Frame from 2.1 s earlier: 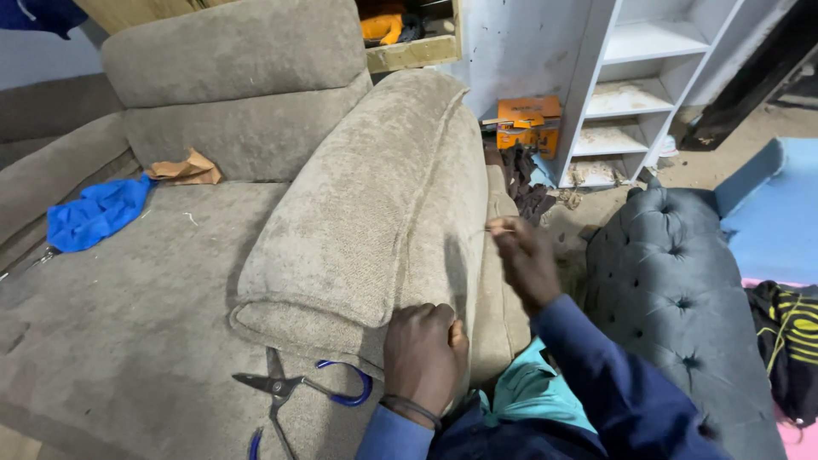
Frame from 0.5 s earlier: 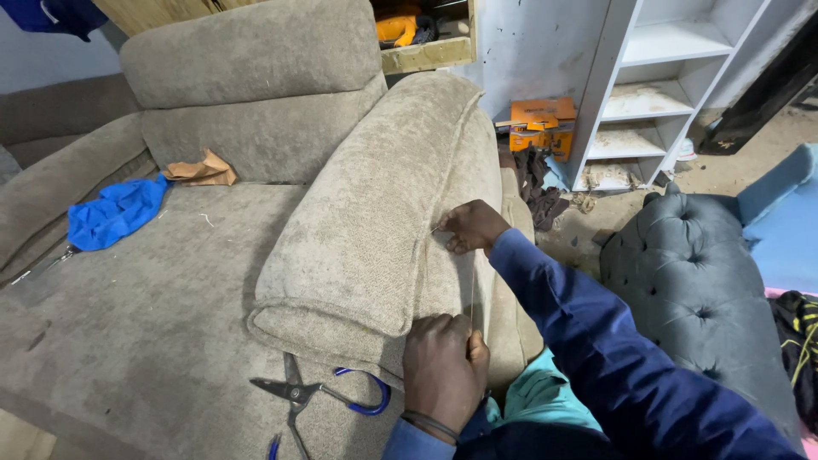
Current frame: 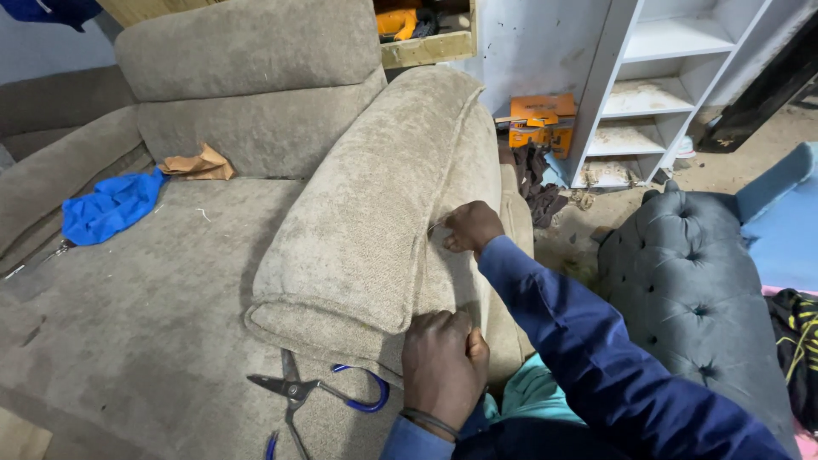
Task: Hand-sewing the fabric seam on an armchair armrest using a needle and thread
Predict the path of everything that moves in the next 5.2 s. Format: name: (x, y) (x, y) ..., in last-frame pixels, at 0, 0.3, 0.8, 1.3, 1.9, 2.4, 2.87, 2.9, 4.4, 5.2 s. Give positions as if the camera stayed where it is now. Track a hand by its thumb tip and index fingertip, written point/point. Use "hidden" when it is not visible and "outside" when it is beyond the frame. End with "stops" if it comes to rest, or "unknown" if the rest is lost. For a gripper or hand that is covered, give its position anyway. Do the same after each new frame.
left hand: (475, 338)/(468, 342) (475, 337)/(468, 342) (474, 337)/(469, 344) (473, 334)/(467, 343) (477, 337)/(468, 342) (477, 335)/(468, 343) (479, 334)/(470, 341) (479, 334)/(470, 341) (422, 252)/(428, 239) (421, 250)/(430, 245)
right hand: (452, 231)/(449, 234) (456, 238)/(460, 236) (448, 210)/(447, 223) (452, 208)/(450, 219) (441, 218)/(443, 222) (442, 221)/(444, 223) (438, 221)/(442, 224) (438, 220)/(442, 224) (448, 227)/(443, 218) (435, 265)/(423, 250)

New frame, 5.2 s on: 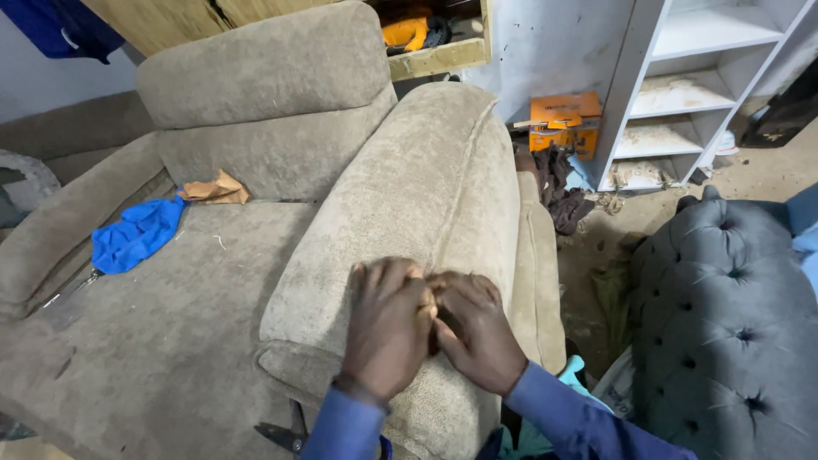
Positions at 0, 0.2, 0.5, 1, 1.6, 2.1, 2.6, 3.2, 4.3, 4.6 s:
curved needle with thread: (431, 286) (427, 294) (472, 242) (519, 233) (444, 262) (440, 263) (442, 262) (444, 260) (439, 264) (444, 256)
left hand: (423, 301)/(433, 294) (418, 285)/(417, 298) (486, 306)/(479, 266) (471, 330)/(449, 364) (463, 360)/(448, 373) (479, 358)/(465, 366) (434, 290)/(381, 224) (422, 288)/(382, 220) (423, 288)/(384, 221) (427, 298)/(436, 271)
right hand: (437, 318)/(426, 300) (431, 308)/(423, 323) (490, 250)/(482, 271) (543, 227)/(530, 236) (462, 257)/(458, 265) (453, 256)/(451, 265) (461, 256)/(455, 259) (454, 258)/(449, 261) (441, 267)/(440, 270) (457, 254)/(458, 250)

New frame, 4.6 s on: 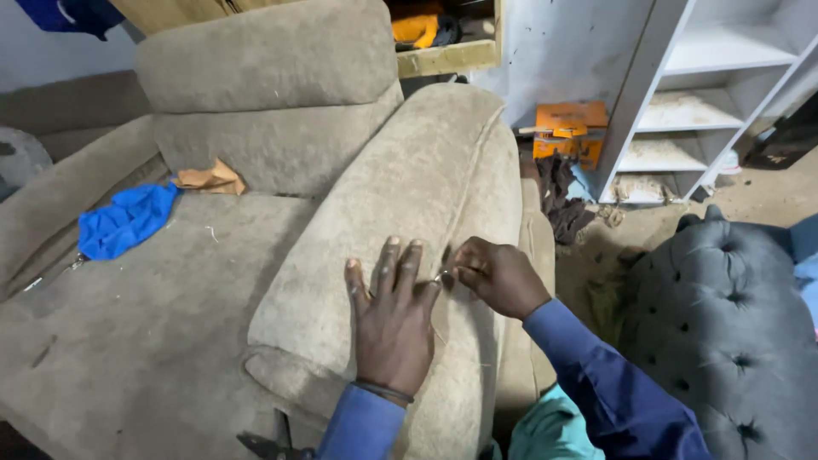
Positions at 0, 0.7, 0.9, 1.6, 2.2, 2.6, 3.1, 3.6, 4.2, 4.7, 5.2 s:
curved needle with thread: (442, 272) (445, 278) (444, 273) (421, 325) (510, 258) (578, 247) (493, 268) (443, 269) (439, 276) stops
left hand: (424, 317)/(434, 290) (434, 327)/(441, 289) (441, 323)/(438, 296) (420, 337)/(416, 351) (511, 405)/(487, 373) (475, 355)/(442, 379) (479, 394)/(472, 398) (482, 383)/(474, 384) (485, 391)/(475, 372) (431, 320)/(407, 266) (419, 311)/(389, 245)
right hand: (456, 272)/(458, 267) (453, 270)/(459, 279) (449, 263)/(463, 279) (425, 360)/(415, 339) (547, 260)/(540, 271) (594, 247)/(591, 257) (504, 268)/(503, 271) (453, 269)/(453, 270) (452, 274)/(447, 283) (456, 272)/(462, 285) (452, 275)/(448, 281)

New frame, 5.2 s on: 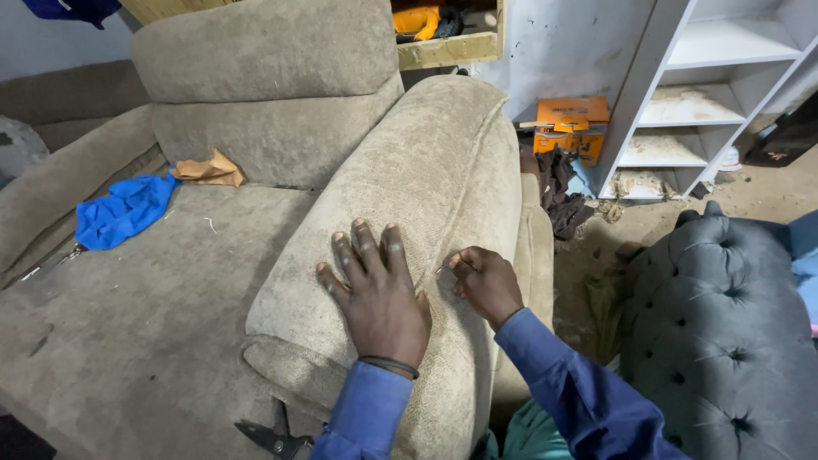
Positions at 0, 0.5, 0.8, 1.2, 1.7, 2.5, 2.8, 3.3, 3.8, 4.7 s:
left hand: (420, 297)/(390, 230) (417, 297)/(390, 230) (418, 297)/(390, 229) (416, 297)/(390, 229) (419, 296)/(391, 226) (421, 298)/(392, 226) (421, 297)/(391, 226) (416, 327)/(430, 310) (441, 314)/(430, 293) (437, 310)/(430, 284)
right hand: (453, 263)/(449, 269) (457, 260)/(452, 265) (457, 263)/(452, 266) (452, 265)/(448, 271) (446, 264)/(458, 265) (442, 270)/(449, 273) (458, 269)/(467, 267) (443, 264)/(445, 264) (448, 257)/(446, 265) (435, 318)/(429, 280)

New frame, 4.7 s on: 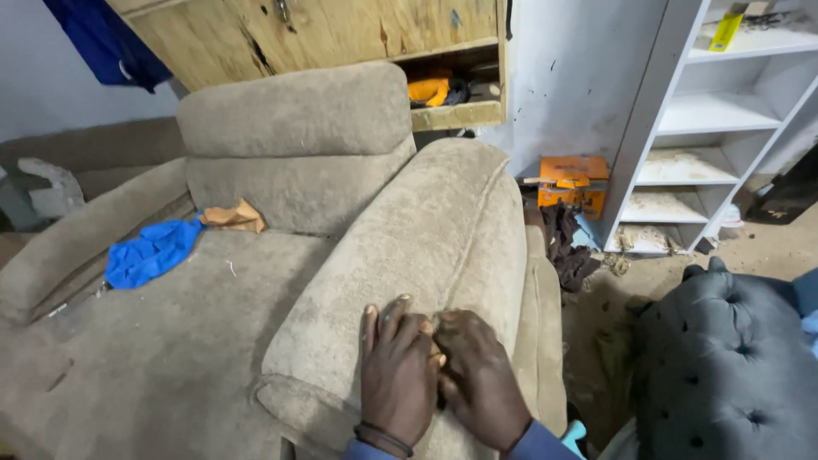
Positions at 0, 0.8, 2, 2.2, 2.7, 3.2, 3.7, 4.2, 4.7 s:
curved needle with thread: (435, 322) (578, 294) (519, 303) (517, 300) (511, 305) (497, 338) (449, 392) (457, 377) (481, 399)
left hand: (440, 359)/(434, 333) (501, 435)/(466, 425) (444, 395)/(425, 415) (440, 398)/(428, 414) (450, 411)/(427, 426) (457, 434)/(432, 453) outside (467, 432)/(462, 420) (421, 273)/(410, 232)
right hand: (439, 367)/(433, 329) (596, 295)/(586, 305) (538, 299)/(526, 308) (535, 295)/(524, 307) (529, 303)/(517, 310) (512, 332)/(501, 341) (452, 379)/(462, 404) (471, 389)/(449, 391) (497, 401)/(479, 405)

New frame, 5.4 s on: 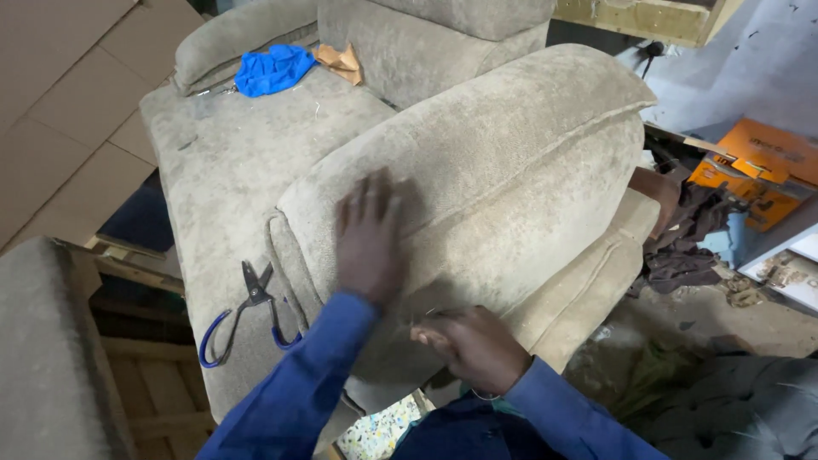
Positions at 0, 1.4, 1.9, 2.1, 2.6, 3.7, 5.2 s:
curved needle with thread: (423, 316) (392, 345) (434, 256) (433, 241) (433, 238) (424, 243) (426, 244)
left hand: (407, 237)/(405, 186) (389, 301)/(396, 277) (360, 300)/(377, 298) (361, 301)/(378, 298) (361, 298)/(378, 296) (381, 321)/(391, 317) (394, 265)/(396, 264)
right hand: (423, 334)/(412, 336) (384, 366)/(394, 377) (469, 253)/(455, 254) (452, 245)/(446, 245) (450, 242)/(443, 242) (433, 239)/(430, 253) (431, 240)/(435, 234)

